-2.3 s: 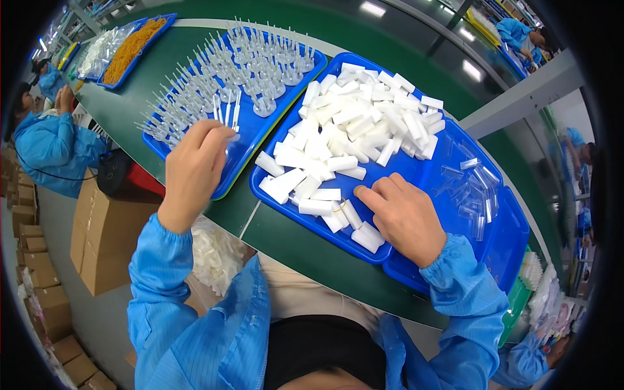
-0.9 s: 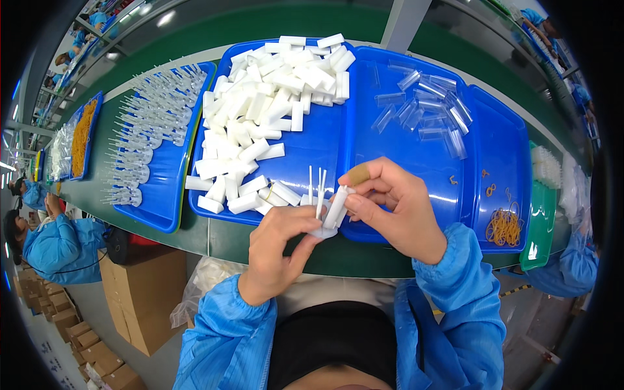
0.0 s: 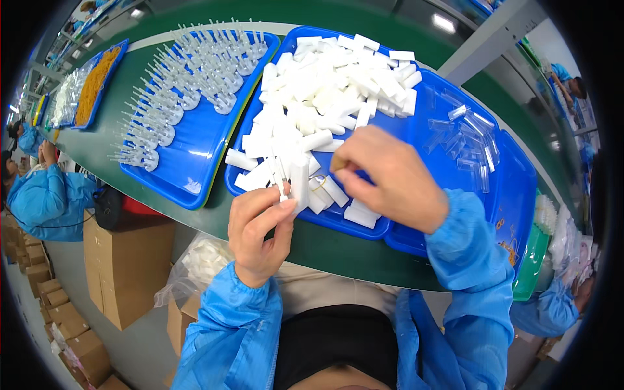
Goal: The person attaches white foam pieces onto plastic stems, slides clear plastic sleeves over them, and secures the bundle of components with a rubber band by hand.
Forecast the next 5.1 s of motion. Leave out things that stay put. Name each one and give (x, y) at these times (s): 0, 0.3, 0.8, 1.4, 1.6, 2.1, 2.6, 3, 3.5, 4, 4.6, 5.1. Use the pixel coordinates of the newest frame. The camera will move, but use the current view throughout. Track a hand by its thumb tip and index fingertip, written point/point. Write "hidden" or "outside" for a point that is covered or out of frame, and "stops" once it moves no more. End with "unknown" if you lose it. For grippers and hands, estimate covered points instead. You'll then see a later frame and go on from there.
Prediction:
clear plastic pronged stem holder: (290, 193) (275, 190) (303, 186) (361, 198) (386, 213) (389, 208) (392, 210) (359, 196) (343, 185) (339, 181) (342, 182) (381, 197)
white foam piece: (300, 181) (284, 182) (309, 174) (374, 203) (400, 217) (398, 222) (397, 227) (375, 197) (353, 175) (351, 174) (354, 178) (395, 194)
white foam piece: (334, 191) (324, 186) (369, 162) (423, 151) (424, 162) (409, 209) hidden hidden hidden hidden hidden hidden
white foam piece: (362, 215) (362, 215) (362, 215) (362, 215) (362, 215) hidden hidden hidden hidden (391, 154) (414, 177) (453, 191)
left hand: (290, 204)/(287, 199) (282, 205)/(273, 198) (301, 201)/(299, 192) (340, 233)/(358, 225) (365, 243)/(390, 234) (369, 236)/(392, 223) (375, 227)/(385, 215) (351, 217)/(357, 207) (338, 205)/(344, 196) (338, 206)/(344, 196) (335, 211)/(347, 201) (366, 226)/(383, 216)
right hand: (346, 175)/(343, 167) (334, 194)/(338, 180) (370, 168)/(363, 148) (429, 148)/(416, 119) (427, 161)/(420, 133) (425, 194)/(412, 181) (407, 216)/(411, 210) (397, 208)/(401, 154) (375, 204)/(369, 182) (394, 161)/(394, 124) (415, 179)/(409, 157) (434, 179)/(434, 172)

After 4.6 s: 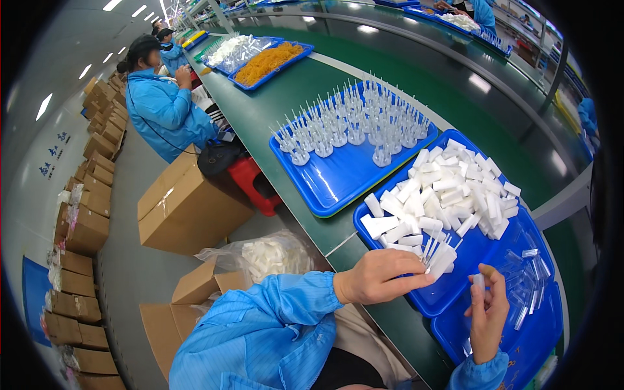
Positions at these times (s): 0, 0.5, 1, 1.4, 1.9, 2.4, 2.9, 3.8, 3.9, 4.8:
clear plastic pronged stem holder: (434, 261) (452, 285) (452, 285) (455, 287) (455, 281) (462, 293) (456, 306) (450, 300) (441, 284) (432, 285)
white foam piece: (443, 262) (462, 288) (460, 288) (463, 290) (463, 286) (469, 297) (462, 314) hidden hidden hidden
white foam piece: (478, 284) (496, 308) (498, 306) (489, 300) (484, 304) (488, 312) (507, 293) (465, 307) hidden hidden
white foam piece: hidden (441, 267) (441, 267) (441, 267) (441, 267) (441, 267) (441, 267) (441, 267) (446, 267) (487, 267)
left hand: (416, 279)/(431, 275) (429, 301)/(446, 298) (430, 302)/(447, 298) (431, 303)/(448, 301) (432, 299)/(450, 294) (436, 310)/(455, 306) (431, 322)/(452, 323) (432, 303)/(446, 299) (421, 296)/(435, 292) (408, 301)/(428, 298)
right hand: (476, 288)/(481, 270) (488, 296)/(491, 291) (497, 297)/(497, 292) (489, 301)/(489, 291) (486, 305)/(490, 286) (492, 311)/(496, 294) (507, 292)/(517, 276) (459, 310)/(475, 292) (472, 292)/(485, 267) (485, 270)/(494, 245)

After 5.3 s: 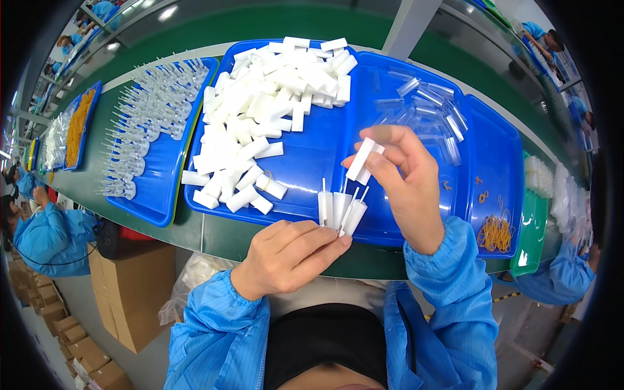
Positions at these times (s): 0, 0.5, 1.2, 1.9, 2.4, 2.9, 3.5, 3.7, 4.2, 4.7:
clear plastic pronged stem holder: (338, 214) (328, 213) (302, 209) (240, 198) (315, 214) (341, 221) (347, 216) (346, 216) (349, 211) (373, 206)
white foam piece: (364, 161) (337, 206) hidden hidden hidden hidden hidden hidden hidden hidden
white foam piece: (270, 149) (270, 149) (270, 149) (308, 144) (345, 139) (355, 190) (371, 191) (370, 192) (363, 211) hidden
left hand: (326, 250)/(345, 238) (316, 237)/(327, 229) (297, 232)/(286, 227) (243, 221)/(227, 216) (300, 242)/(314, 232) (323, 251)/(342, 240) (323, 251)/(349, 237) (323, 250)/(351, 238) (320, 238)/(341, 231) (356, 237)/(345, 185)
right hand: (371, 154)/(364, 135) (345, 203)/(344, 188) (327, 161)/(323, 151) (299, 160)/(293, 152) (348, 139)/(344, 115) (358, 186)/(362, 167) (366, 191)/(374, 176) (368, 193)/(377, 176) (358, 223)/(361, 201) (376, 236)/(389, 212)

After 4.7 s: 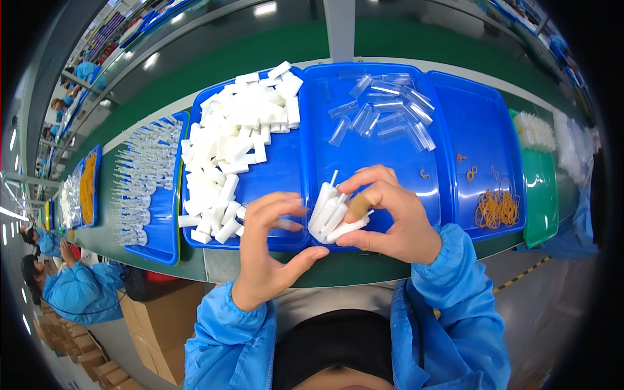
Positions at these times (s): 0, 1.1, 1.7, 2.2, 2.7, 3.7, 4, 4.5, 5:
clear plastic pronged stem holder: (331, 216) (345, 208) (335, 203) (331, 210) (332, 215) (328, 213) (330, 212) (321, 208) (333, 222)
clear plastic sleeve: (393, 134) (393, 134) (388, 129) (383, 158) (377, 203) (363, 224) (364, 222) (353, 212) (343, 234)
left hand: (327, 248)/(299, 204) (353, 233)/(347, 204) (336, 222)/(331, 199) (333, 227)/(327, 206) (338, 232)/(330, 212) (335, 227)/(334, 214) (337, 227)/(334, 213) (329, 228)/(327, 210) (330, 249)/(315, 224)
right hand: (342, 244)/(349, 219) (360, 221)/(355, 196) (404, 133)/(397, 124) (388, 169)/(379, 137) (381, 208)/(392, 171) (361, 229)/(382, 208) (360, 229)/(380, 207) (355, 218)/(364, 188) (351, 237)/(356, 204)

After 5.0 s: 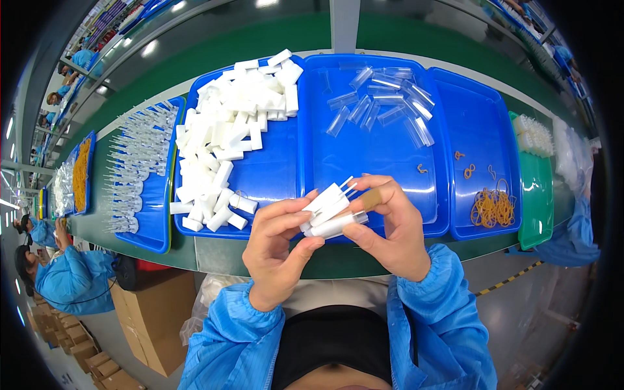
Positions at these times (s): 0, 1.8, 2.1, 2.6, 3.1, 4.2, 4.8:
clear plastic sleeve: (423, 132) (417, 129) (378, 169) (379, 170) (367, 183) (358, 195) (361, 202)
left hand: (325, 240)/(311, 214) (336, 232)/(335, 207) (326, 224)/(325, 202) (326, 223)/(323, 201) (326, 224)/(323, 202) (325, 219)/(322, 198) (329, 224)/(326, 208)
right hand: (346, 228)/(353, 195) (409, 160)/(404, 145) (391, 179)/(374, 142) (381, 165)/(374, 140) (377, 175)/(366, 144) (353, 203)/(356, 178) (355, 207)/(359, 186)

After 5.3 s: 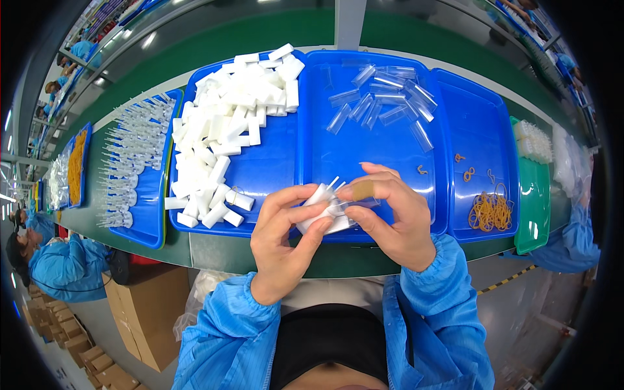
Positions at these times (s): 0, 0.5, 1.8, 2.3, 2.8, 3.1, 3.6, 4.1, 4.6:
clear plastic pronged stem holder: (325, 211) (332, 207) (337, 190) (340, 197) (340, 197) (332, 204) (334, 206) (331, 206) (328, 204)
clear plastic sleeve: (355, 204) (358, 186) (352, 184) (342, 194) (354, 195) (344, 205) hidden hidden hidden
clear plastic sleeve: (422, 136) (422, 136) (422, 136) (422, 136) (420, 131) (401, 144) (370, 188) (366, 202) (358, 196)
left hand: (327, 221)/(323, 204) (319, 230)/(319, 195) (325, 220)/(319, 209) (335, 224)/(323, 185) (337, 218)/(334, 193) (337, 226)/(331, 204) stops
right hand: (349, 210)/(349, 193) (366, 184)/(361, 154) (344, 218)/(361, 153) (352, 223)/(354, 178) (424, 136)/(426, 123) (396, 158)/(399, 125) (363, 197)/(377, 154) (352, 211)/(377, 176) (351, 206)/(363, 171)

